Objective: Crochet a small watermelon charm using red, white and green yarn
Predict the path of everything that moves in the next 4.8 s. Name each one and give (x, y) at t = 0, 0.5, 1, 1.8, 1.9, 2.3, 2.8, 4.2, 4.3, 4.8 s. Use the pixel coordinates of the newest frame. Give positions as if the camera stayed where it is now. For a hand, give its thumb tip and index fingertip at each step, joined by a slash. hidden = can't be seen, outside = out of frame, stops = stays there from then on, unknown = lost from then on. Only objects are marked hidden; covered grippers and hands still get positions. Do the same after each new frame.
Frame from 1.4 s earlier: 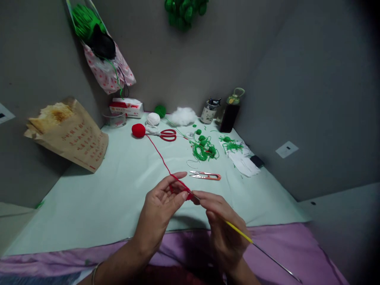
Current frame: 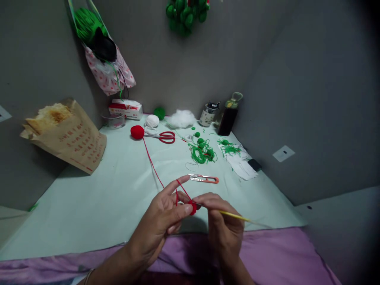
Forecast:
yellow-handled crochet hook: (233, 215) (241, 225) (233, 223) (231, 208) (230, 207) (219, 214) (212, 205) (210, 212) (212, 214) (212, 219)
small red crochet piece: (193, 207) (188, 204) (197, 210) (193, 206) (195, 207) (191, 208) (186, 209) (184, 200) (186, 200) (184, 206)
left hand: (198, 203)/(190, 176) (194, 199)/(191, 178) (198, 204)/(194, 178) (197, 205)/(193, 181) (198, 203)/(193, 180) (198, 209)/(189, 178) (189, 197)/(188, 188) (181, 198)/(181, 206) (180, 199)/(180, 208) (179, 203)/(175, 219)
right hand: (211, 210)/(203, 207) (214, 212)/(206, 210) (207, 211)/(197, 209) (208, 201)/(200, 202) (207, 202)/(200, 202) (197, 206)/(191, 204) (187, 205)/(187, 202) (183, 204)/(187, 207) (183, 204)/(189, 207) (183, 210)/(191, 213)

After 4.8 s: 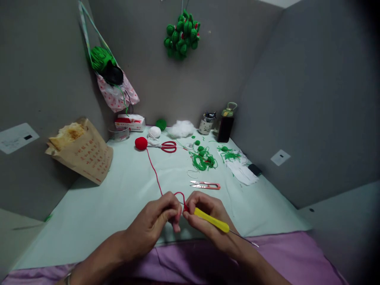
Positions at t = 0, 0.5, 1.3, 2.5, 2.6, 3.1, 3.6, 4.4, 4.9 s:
yellow-handled crochet hook: (212, 220) (200, 175) (177, 190) (169, 195) stops
small red crochet piece: (186, 209) (184, 174) (178, 175) (179, 180) stops
left hand: (181, 206)/(179, 221) (181, 170)/(176, 176) (184, 173)/(178, 179) (181, 180)/(180, 183) (181, 179)/(179, 183) (180, 178)/(175, 182) (179, 181)/(177, 182) (177, 179)/(179, 182) (178, 179)/(176, 181)
right hand: (185, 212)/(193, 216) (182, 174)/(186, 172) (181, 178)/(174, 170) (181, 175)/(180, 182) (180, 177)/(180, 183) (180, 182)/(176, 185) (181, 179)/(179, 183) (176, 178)/(182, 179) (176, 179)/(179, 179)

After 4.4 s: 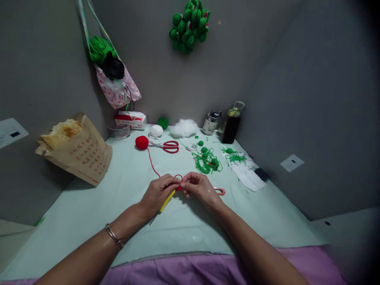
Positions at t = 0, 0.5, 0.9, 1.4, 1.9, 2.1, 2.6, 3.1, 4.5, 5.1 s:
yellow-handled crochet hook: (167, 201) (168, 203) (168, 201) (167, 201) (165, 202) (165, 202) (163, 203) (164, 203) (156, 202) (160, 198)
small red crochet piece: (179, 187) (179, 184) (178, 184) (179, 185) (180, 187) (178, 185) (177, 185) (178, 182) (171, 186) (172, 181)
orange thread snips: (217, 191) (217, 191) (217, 191) (217, 191) (217, 191) (217, 191) (217, 191) (217, 191) (197, 186) (193, 186)
left hand: (179, 185)/(181, 188) (180, 184)/(177, 187) (180, 182)/(179, 186) (177, 183)/(177, 190) (180, 184)/(178, 187) (181, 185)/(176, 186) (180, 183)/(176, 179) (182, 182)/(176, 183) (173, 177)/(172, 181) (170, 175)/(173, 172)
right hand: (179, 184)/(184, 185) (178, 185)/(181, 185) (182, 184)/(179, 186) (181, 186)/(178, 190) (182, 185)/(181, 189) (182, 185)/(180, 187) (181, 184)/(179, 188) (180, 184)/(180, 188) (195, 178)/(192, 183) (196, 183)/(192, 190)

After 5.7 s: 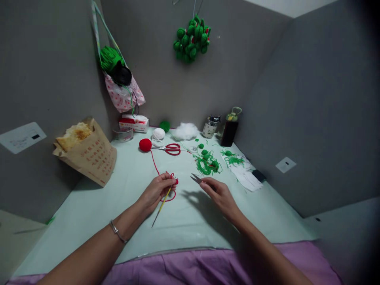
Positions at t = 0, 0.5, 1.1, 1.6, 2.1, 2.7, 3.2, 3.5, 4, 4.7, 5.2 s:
yellow-handled crochet hook: (165, 199) (185, 186) (204, 188) (209, 204) (244, 217) (237, 227) (247, 224) (297, 253) (284, 249) (221, 201) (227, 177)
small red crochet piece: (176, 182) (178, 172) (190, 173) (185, 187) (203, 202) (201, 211) (222, 229) (285, 280) (270, 270) (206, 215) (213, 183)
orange thread snips: (201, 182) (223, 192) stops
white yarn strand: hidden hidden hidden hidden hidden hidden hidden hidden (189, 174) (174, 165) (180, 165)
left hand: (175, 175)/(176, 175) (182, 165)/(178, 167) (192, 173)/(181, 170) (187, 187)/(188, 177) (204, 200)/(209, 207) (204, 203)/(203, 192) (193, 205)/(190, 204) (166, 168)/(157, 166) (191, 173)/(187, 172) (187, 189)/(184, 196) (163, 152)/(159, 153)
right hand: (200, 182)/(198, 185) (192, 209)/(197, 220) (242, 225)/(228, 222) (199, 208)/(194, 192) (218, 205)/(207, 201) (208, 211)/(203, 211) (224, 231)/(227, 229) (295, 284)/(291, 277) (278, 276)/(271, 267) (203, 212)/(195, 194) (211, 177)/(211, 177)

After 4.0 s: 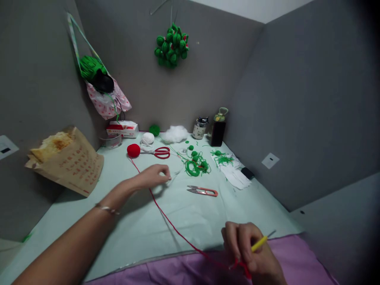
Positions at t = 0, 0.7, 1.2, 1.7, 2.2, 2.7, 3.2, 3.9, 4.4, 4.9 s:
yellow-handled crochet hook: (257, 245) (195, 203) (207, 178) (192, 192) (189, 201) (200, 206) (205, 218) (214, 218) (215, 221) (214, 230)
small red crochet piece: (244, 268) (180, 218) (195, 185) (176, 204) (173, 211) (188, 221) (191, 236) (191, 223) (192, 230) (187, 219)
white yarn strand: (174, 177) (151, 170) (161, 169) (158, 175) (168, 177) (168, 178) (168, 177) (170, 180) (169, 177) (166, 177)
left hand: (175, 176)/(173, 176) (163, 193)/(160, 200) (144, 157)/(141, 159) (155, 161)/(156, 160) (177, 198)/(173, 182) (156, 196)/(163, 187) (183, 198)/(188, 221) (177, 200)/(180, 202) (175, 195)/(179, 193) (190, 206)/(188, 191)
right hand: (250, 274)/(246, 266) (176, 215)/(172, 197) (191, 179)/(194, 179) (174, 195)/(172, 190) (170, 204)/(169, 202) (183, 213)/(184, 216) (184, 223)/(187, 227) (189, 215)/(190, 217) (191, 224)/(191, 225) (192, 215)/(188, 214)

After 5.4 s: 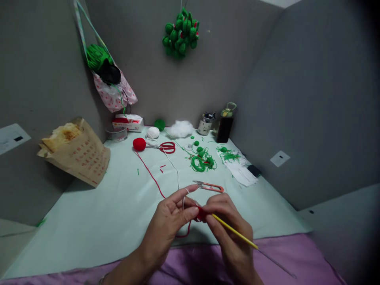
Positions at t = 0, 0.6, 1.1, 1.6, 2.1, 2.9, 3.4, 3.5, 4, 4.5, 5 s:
yellow-handled crochet hook: (235, 232) (232, 217) (237, 210) (209, 244) (227, 210) (238, 212) (247, 253) (241, 250) (217, 211) (224, 213) (236, 218)
small red crochet piece: (201, 214) (200, 215) (193, 216) (195, 216) (197, 215) (192, 218) (192, 215) (193, 215) (197, 215) (193, 213) (190, 211)
left hand: (202, 206)/(199, 185) (202, 209)/(201, 188) (198, 209)/(199, 190) (196, 203)/(195, 188) (201, 217)/(196, 191) (195, 215)/(195, 197) (198, 215)/(194, 194) (199, 216)/(193, 192) (205, 216)/(196, 190) (198, 213)/(192, 190) (193, 208)/(189, 191)
right hand: (208, 215)/(202, 213) (207, 212)/(200, 211) (221, 206)/(212, 211) (199, 216)/(191, 206) (205, 205)/(200, 205) (219, 211)/(209, 215) (212, 228)/(202, 223) (210, 227)/(200, 222) (200, 209)/(197, 209) (205, 208)/(199, 206) (215, 212)/(206, 210)

